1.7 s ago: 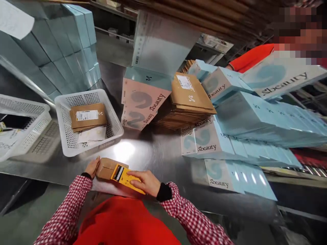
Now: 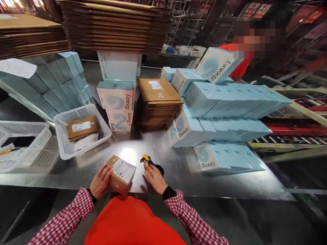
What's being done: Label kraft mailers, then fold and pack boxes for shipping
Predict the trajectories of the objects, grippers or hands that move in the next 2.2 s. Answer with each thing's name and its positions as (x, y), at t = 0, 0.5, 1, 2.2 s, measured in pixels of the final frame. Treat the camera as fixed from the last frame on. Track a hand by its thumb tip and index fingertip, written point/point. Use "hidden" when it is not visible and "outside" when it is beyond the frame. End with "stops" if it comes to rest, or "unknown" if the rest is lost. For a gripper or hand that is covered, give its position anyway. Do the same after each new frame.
small kraft box with label: (121, 174) (146, 137) stops
small kraft box with label: (82, 127) (82, 127) hidden (93, 173)
left hand: (107, 177)/(113, 170) (89, 159)/(91, 152) unknown
right hand: (145, 173)/(143, 168) (149, 138)/(145, 141) (115, 148)/(117, 144) (92, 174)/(96, 170)

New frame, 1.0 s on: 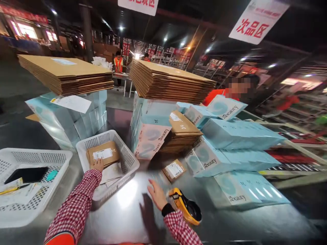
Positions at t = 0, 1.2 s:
right hand: (151, 184)/(149, 179) (142, 226)/(136, 217)

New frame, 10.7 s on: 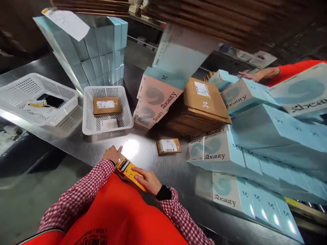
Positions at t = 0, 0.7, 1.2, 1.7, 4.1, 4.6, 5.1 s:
yellow tape dispenser: (131, 174) (130, 173) (122, 162) (109, 154) (152, 171) (151, 169) (154, 170)
small kraft box with label: (119, 167) (109, 159) (106, 159) (102, 159) (176, 156) stops
small kraft box with label: (107, 105) (107, 105) (107, 105) (107, 105) (107, 104) (107, 103) (114, 159)
left hand: (121, 147)/(114, 150) (113, 140)/(111, 142) unknown
right hand: (134, 176)/(131, 169) (134, 183)/(130, 176) (126, 170)/(124, 164) (112, 156)/(111, 151) (167, 160)/(168, 153) (145, 173)/(150, 164) (123, 165)/(124, 152)

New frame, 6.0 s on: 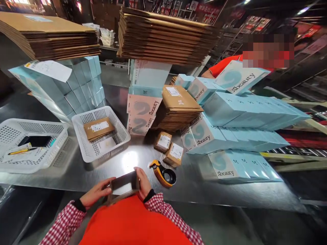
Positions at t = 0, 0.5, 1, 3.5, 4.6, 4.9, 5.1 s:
small kraft box with label: (123, 186) (122, 188) (121, 186) hidden (108, 175) (111, 177) (110, 179)
pale pink product packet: (106, 145) (106, 145) (106, 145) (109, 140) (109, 175) (107, 178) (108, 180)
right hand: (138, 169)/(133, 167) (129, 184)/(130, 175) (132, 182)/(131, 179) (109, 140)/(110, 139) (117, 174)/(113, 170) (111, 175)/(109, 176) (114, 178)/(112, 173)

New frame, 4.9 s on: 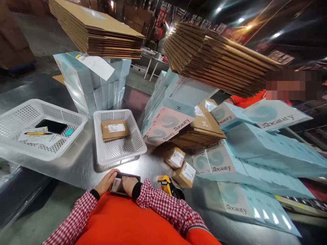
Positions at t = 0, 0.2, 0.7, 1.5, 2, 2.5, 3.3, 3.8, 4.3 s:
yellow tape dispenser: (171, 189) (171, 189) (171, 189) (171, 189) (170, 191) (151, 196) (142, 195) (133, 191) (153, 203)
small kraft box with label: (124, 185) (124, 187) (131, 193) (134, 192) (135, 192) (136, 194) (129, 197) (129, 193) (128, 190)
pale pink product packet: (118, 184) (121, 188) (131, 194) hidden hidden hidden hidden hidden hidden
left hand: (116, 172)/(120, 173) (119, 175)/(123, 177) (128, 187)/(127, 175) (127, 189)/(121, 180) (131, 183)/(127, 180) (134, 185)/(132, 181) (134, 187)/(134, 191) unknown
right hand: (122, 182)/(120, 182) (128, 187)/(125, 181) (140, 200)/(136, 180) (146, 194)/(142, 191) (163, 198)/(167, 190) (163, 205)/(157, 200) (147, 206)/(144, 193) (138, 192)/(132, 186) (159, 205)/(152, 198)

